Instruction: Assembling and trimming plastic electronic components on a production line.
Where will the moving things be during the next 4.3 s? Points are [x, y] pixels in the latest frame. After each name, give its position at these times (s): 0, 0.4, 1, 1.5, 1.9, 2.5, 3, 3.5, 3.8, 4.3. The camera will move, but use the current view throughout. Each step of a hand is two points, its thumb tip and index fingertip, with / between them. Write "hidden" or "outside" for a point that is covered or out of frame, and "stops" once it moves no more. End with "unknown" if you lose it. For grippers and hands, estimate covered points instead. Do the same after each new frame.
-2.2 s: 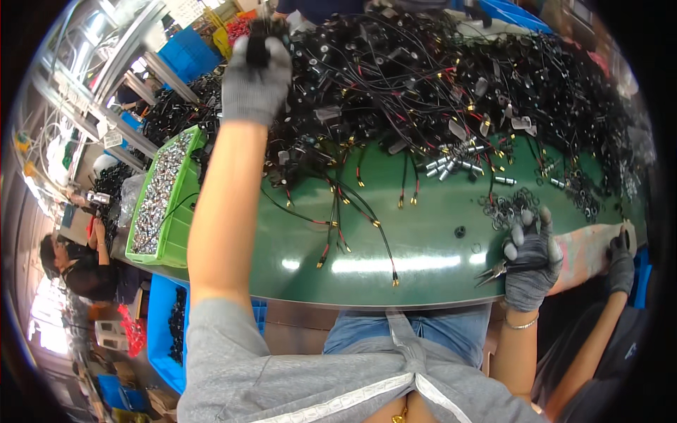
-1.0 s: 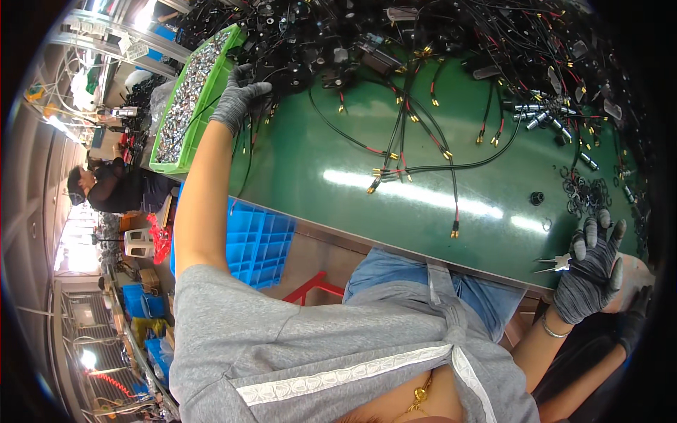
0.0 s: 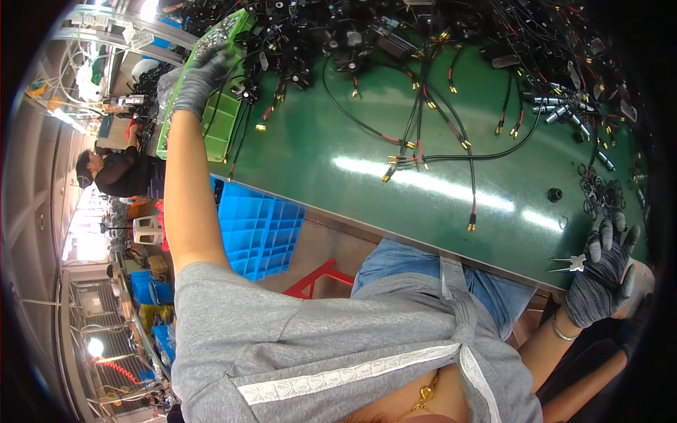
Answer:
needle-nose pliers: [578, 263] [576, 261] [592, 265] [611, 216] stops
black brake housing with cable: [244, 92] [243, 90] [221, 100] [344, 157] [314, 136] [328, 152] [326, 146] [318, 156] [321, 156] [346, 138]
left hand: [217, 62]/[219, 45] [255, 97]/[246, 78] [195, 115]/[208, 113] [340, 161]/[323, 138] [314, 144]/[273, 124] [317, 143]/[300, 130] [311, 133]/[300, 127] [295, 145]/[285, 143] [290, 141]/[283, 139] [330, 121]/[317, 114]
right hand: [630, 269]/[627, 217] [626, 268]/[626, 217] [642, 284]/[646, 234] [612, 219]/[631, 204] [598, 223]/[602, 210] [580, 232]/[583, 215] [514, 205]/[512, 193] [519, 219]/[518, 205] [518, 223]/[518, 211] [518, 217]/[514, 205]

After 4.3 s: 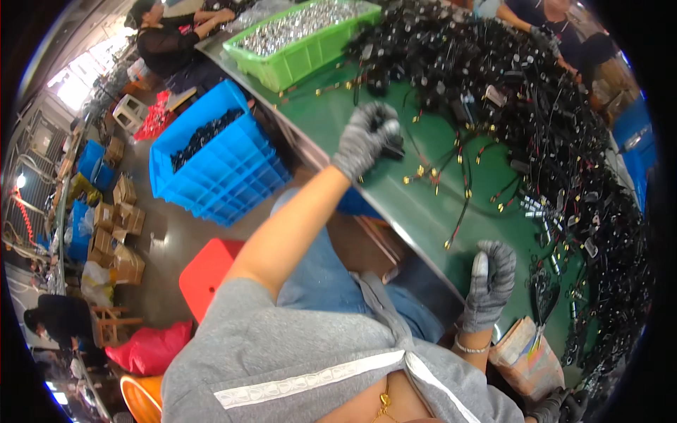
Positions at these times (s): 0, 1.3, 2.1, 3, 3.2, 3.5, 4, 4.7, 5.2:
black brake housing with cable: [389, 145] [410, 153] stops
bunch of black brake lever assemblies: hidden hidden hidden hidden hidden hidden hidden [285, 8] [298, 22]
left hand: [394, 126]/[388, 115] [191, 150]/[193, 136] [208, 66]/[210, 66] [323, 25]/[326, 29] [323, 26]/[326, 30] [327, 14]/[332, 17] [316, 9]/[322, 11] [279, 2]/[280, 3] [307, 20]/[311, 19]
right hand: [482, 259]/[484, 248] [455, 252]/[465, 245] [314, 52]/[315, 44] stops

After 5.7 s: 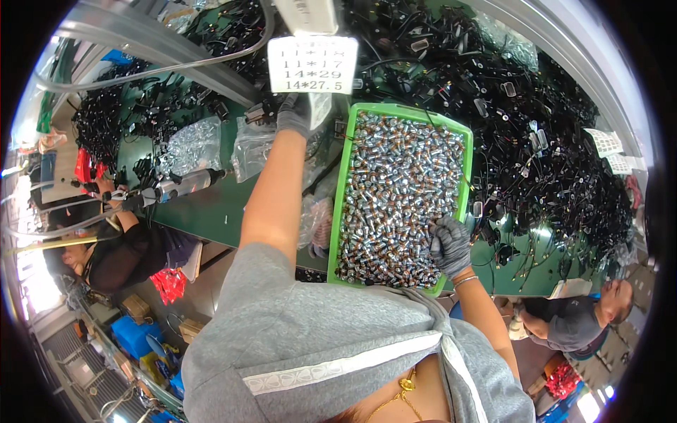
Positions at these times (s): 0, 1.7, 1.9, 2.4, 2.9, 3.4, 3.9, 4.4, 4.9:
bunch of black brake lever assemblies: [271, 109] [283, 106] [293, 132] [310, 178] [287, 156] [279, 159] [271, 197] [377, 182] [384, 202]
small bunch of black brake levers: hidden hidden hidden hidden hidden [406, 66] [433, 57] [468, 178] [419, 181]
left hand: [305, 99]/[311, 84] [279, 89]/[291, 74] [299, 129]/[303, 116] [323, 223]/[324, 211] [304, 181]/[297, 175] [295, 173]/[290, 170] [303, 224]/[298, 218] [406, 231]/[397, 224] [399, 236]/[402, 225]
right hand: [439, 241]/[437, 232] [438, 244]/[436, 234] [438, 242]/[436, 233] [441, 138]/[438, 120] [390, 86]/[390, 75] [400, 100]/[401, 88] [445, 77]/[452, 66] [435, 220]/[428, 208] [398, 244]/[419, 206]

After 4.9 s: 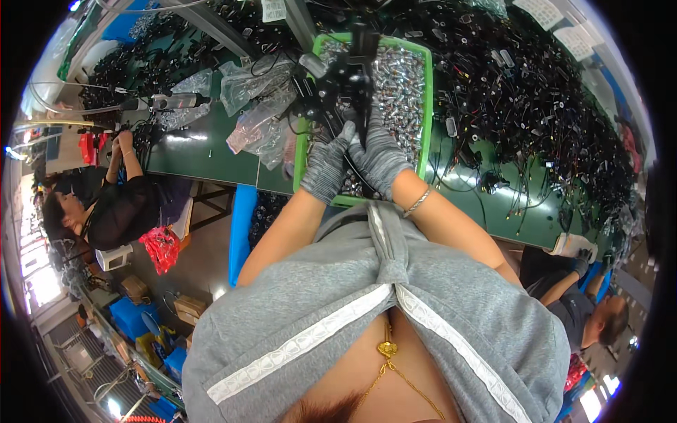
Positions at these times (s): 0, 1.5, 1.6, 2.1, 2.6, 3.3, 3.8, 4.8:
bunch of black brake lever assemblies: [330, 95] [263, 148] [270, 149] [286, 151] [299, 154] [311, 158] [303, 151] [279, 142]
small bunch of black brake levers: [361, 72] [274, 160] [282, 163] [304, 162] [320, 165] [339, 168] [323, 158] [294, 142]
small metal piston: hidden hidden [389, 127] [374, 160] [384, 167] [386, 166] [383, 169] [341, 124]
left hand: [350, 126]/[355, 120] [303, 178]/[293, 164] [307, 180]/[299, 166] [324, 186]/[311, 162] [333, 197]/[315, 168] [342, 198]/[321, 168] [332, 193]/[315, 169] [326, 186]/[317, 179]
right hand: [351, 137]/[369, 100] [391, 131]/[389, 113] [387, 130]/[389, 116] [378, 172]/[376, 149] [391, 177]/[393, 154] [391, 170]/[400, 159] [397, 171]/[391, 153] [405, 166]/[402, 158]

